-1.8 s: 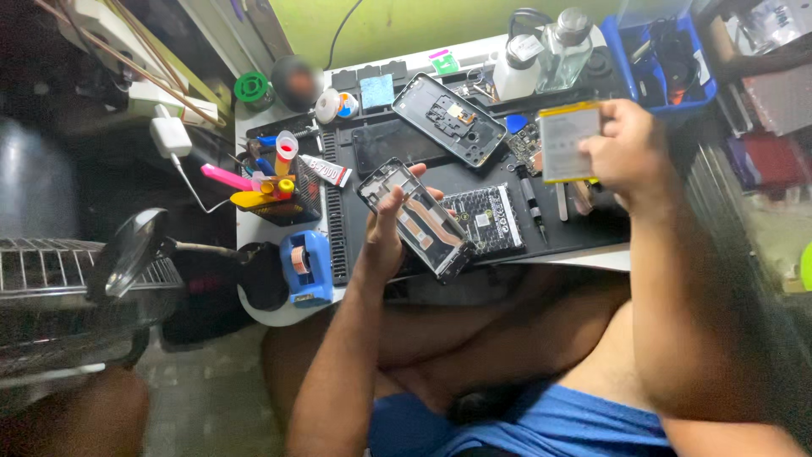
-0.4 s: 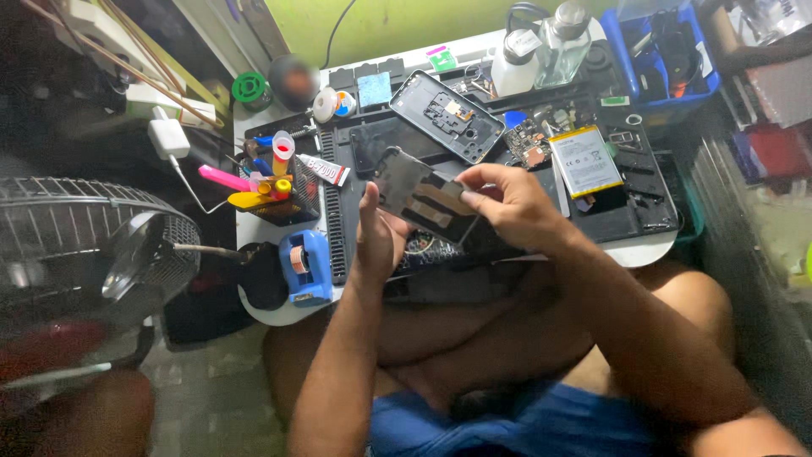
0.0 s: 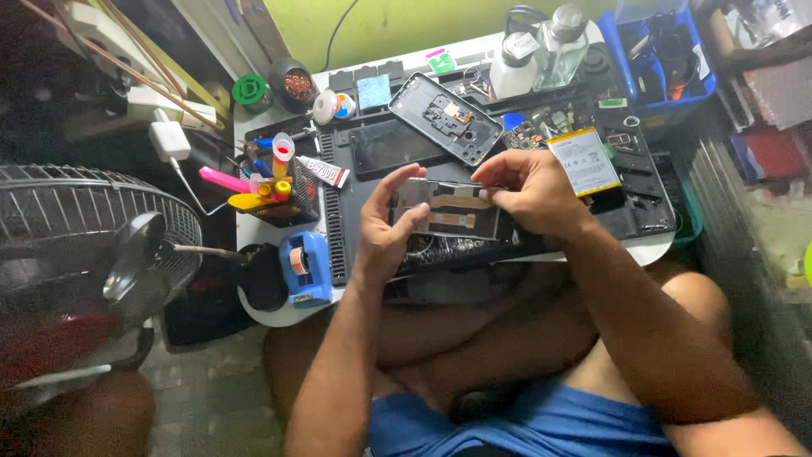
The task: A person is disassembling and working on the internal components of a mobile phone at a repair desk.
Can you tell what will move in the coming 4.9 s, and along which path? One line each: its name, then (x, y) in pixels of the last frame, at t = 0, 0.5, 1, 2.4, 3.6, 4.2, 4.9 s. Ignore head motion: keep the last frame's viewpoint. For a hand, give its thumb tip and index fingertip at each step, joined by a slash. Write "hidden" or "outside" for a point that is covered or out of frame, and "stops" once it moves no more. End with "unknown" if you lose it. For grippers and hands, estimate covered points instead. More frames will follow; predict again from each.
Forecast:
black precision screwdriver: (530, 205) (530, 205) (530, 205) (515, 157) (498, 166) (506, 161) (527, 153)
left hand: (429, 206)/(414, 164) (431, 217)/(406, 163) (469, 270)/(440, 189) (492, 250)/(460, 190) (500, 214)/(483, 195) (498, 206)/(485, 196) (458, 182)/(458, 183)
right hand: (483, 193)/(476, 177) (473, 201)/(464, 190) (540, 183)/(545, 171) (501, 179)/(505, 148) (489, 178)/(494, 155) (495, 166)/(507, 144) (510, 168)/(523, 150)

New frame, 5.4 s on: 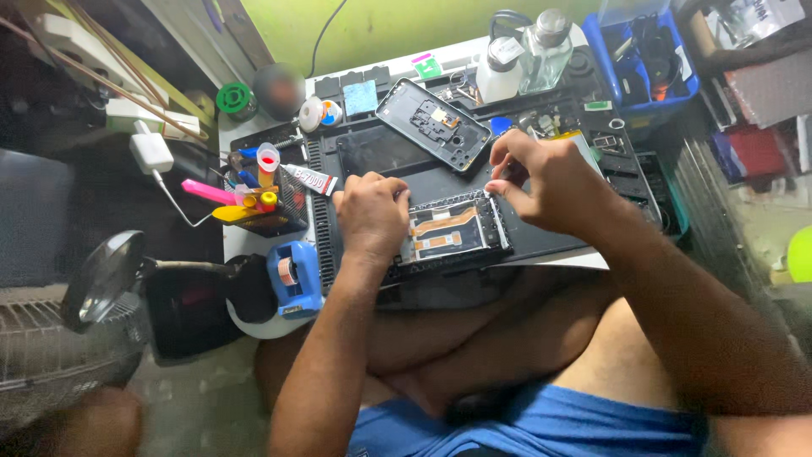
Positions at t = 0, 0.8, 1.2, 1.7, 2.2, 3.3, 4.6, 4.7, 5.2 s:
black precision screwdriver: (506, 170) (495, 176) (501, 168) (498, 167) (509, 160) (500, 187) (501, 181) (502, 179) (510, 175)
left hand: (404, 194)/(404, 191) (389, 194)/(395, 172) (453, 209)/(451, 197) (481, 218)/(477, 209) (475, 202)/(471, 203) (406, 187)/(403, 187) (474, 221)/(478, 215) (472, 221)/(476, 215) (440, 194)/(438, 193)
right hand: (496, 186)/(496, 167) (490, 187)/(489, 168) (486, 181)/(495, 155) (479, 184)/(490, 159) (495, 167)/(504, 148) (490, 201)/(490, 185) (492, 199)/(486, 177) (490, 196)/(496, 168) (492, 192)/(502, 168)

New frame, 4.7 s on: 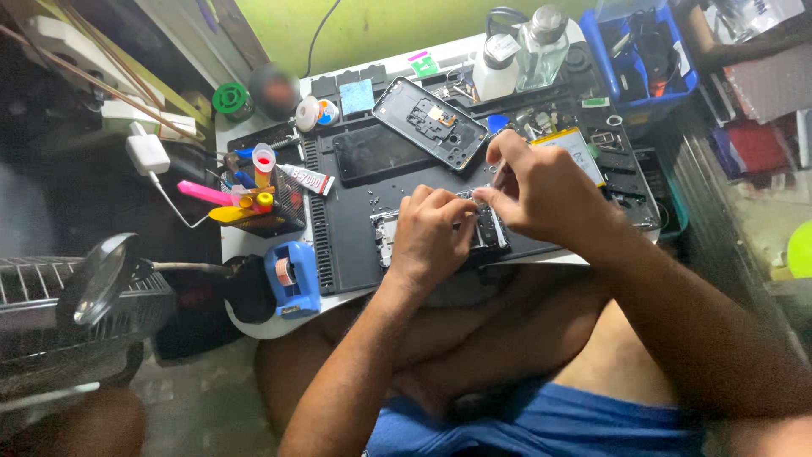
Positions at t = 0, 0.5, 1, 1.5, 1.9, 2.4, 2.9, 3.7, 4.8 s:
black precision screwdriver: (499, 176) (507, 173) (504, 176) (493, 192) (494, 186) (490, 186) (492, 185) (501, 174) (497, 206)
left hand: (470, 219)/(474, 213) (437, 192)/(436, 191) (400, 191)/(399, 186) (399, 191)/(401, 181) (401, 189)/(396, 175) (474, 222)/(472, 212) (473, 225)/(473, 218) (474, 220)/(474, 216) (398, 191)/(395, 186)
right hand: (487, 194)/(493, 165) (488, 190)/(498, 166) (491, 192)/(495, 169) (484, 204)/(480, 187) (480, 195)/(482, 179) (477, 208)/(477, 183) (484, 199)/(475, 174) (481, 192)/(488, 165) (488, 214)/(482, 196)

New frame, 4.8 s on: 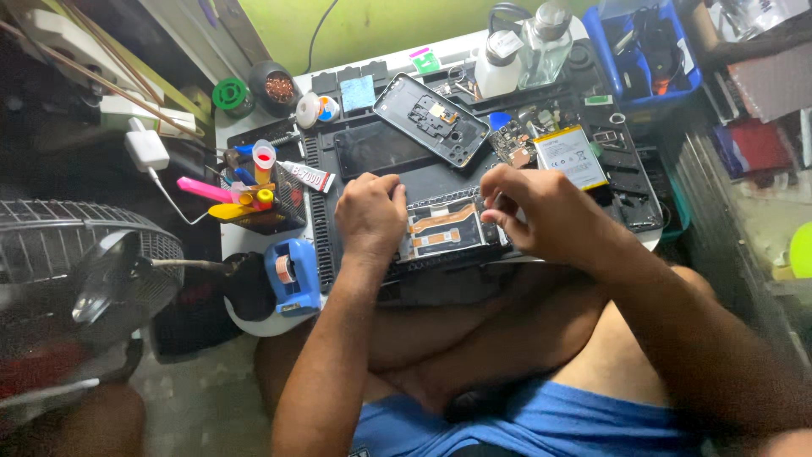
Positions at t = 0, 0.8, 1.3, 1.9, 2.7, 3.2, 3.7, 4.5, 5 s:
black precision screwdriver: (499, 203) (501, 193) (500, 201) (490, 201) (492, 192) (500, 187) (519, 175) (516, 186) (517, 186)
left hand: (399, 188)/(396, 183) (461, 212)/(459, 196) (475, 232)/(477, 217) (472, 229)/(475, 224) (480, 227)/(476, 218) (480, 228)/(476, 220) (472, 220)/(474, 215) (391, 186)/(393, 179) (392, 189)/(396, 180)
right hand: (489, 212)/(484, 194) (492, 207)/(489, 186) (486, 204)/(499, 193) (486, 207)/(487, 200) (486, 210)/(478, 184) (488, 205)/(487, 177) (501, 187)/(516, 167) (499, 195)/(508, 180) (503, 194)/(509, 179)

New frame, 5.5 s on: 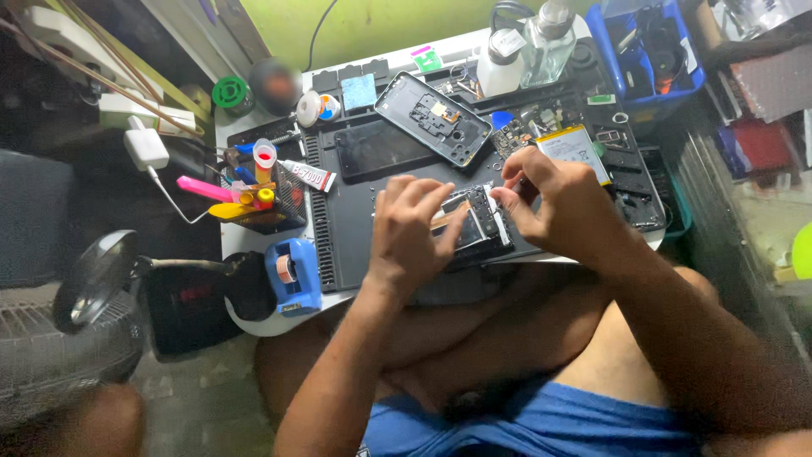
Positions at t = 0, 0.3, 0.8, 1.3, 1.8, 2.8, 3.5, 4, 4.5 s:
black precision screwdriver: (519, 184) (518, 183) (508, 198) (510, 189) (503, 191) (522, 184) (529, 177) (526, 180) (524, 181)
left hand: (464, 212)/(453, 188) (491, 249)/(470, 194) (487, 247)/(475, 195) (487, 249)/(473, 191) (498, 246)/(489, 193) (501, 248)/(486, 193) (493, 225)/(488, 215) (492, 233)/(486, 211) (492, 234)/(486, 212)
right hand: (502, 191)/(506, 177) (503, 191)/(509, 180) (502, 197)/(503, 192) (494, 203)/(501, 178) (496, 201)/(494, 185) (498, 199)/(515, 169) (505, 185)/(521, 168) (503, 188)/(516, 172) (504, 191)/(514, 175)

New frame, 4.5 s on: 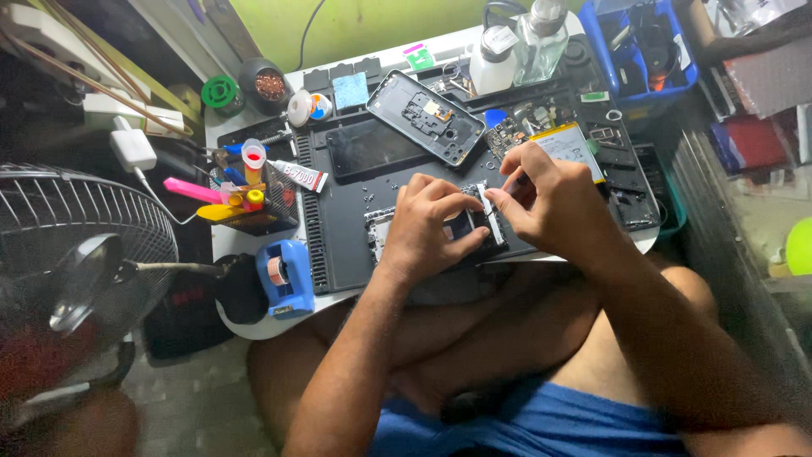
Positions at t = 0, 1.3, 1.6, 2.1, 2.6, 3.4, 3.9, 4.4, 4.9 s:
black precision screwdriver: (515, 182) (523, 171) (520, 176) (505, 202) (503, 207) (498, 216) (499, 207) (496, 211) (495, 215)
left hand: (485, 235)/(478, 212) (469, 193)/(472, 184) (404, 183)/(404, 180) (384, 184)/(383, 178) (458, 216)/(457, 200) (477, 246)/(469, 232) (483, 250)/(472, 233) stops
right hand: (495, 191)/(506, 175) (500, 172)/(518, 161) (498, 186)/(512, 171) (486, 209)/(494, 193) (488, 216)/(489, 200) (485, 220)/(492, 209) (487, 219)/(491, 192) (484, 229)/(483, 200) (480, 231)/(476, 211)

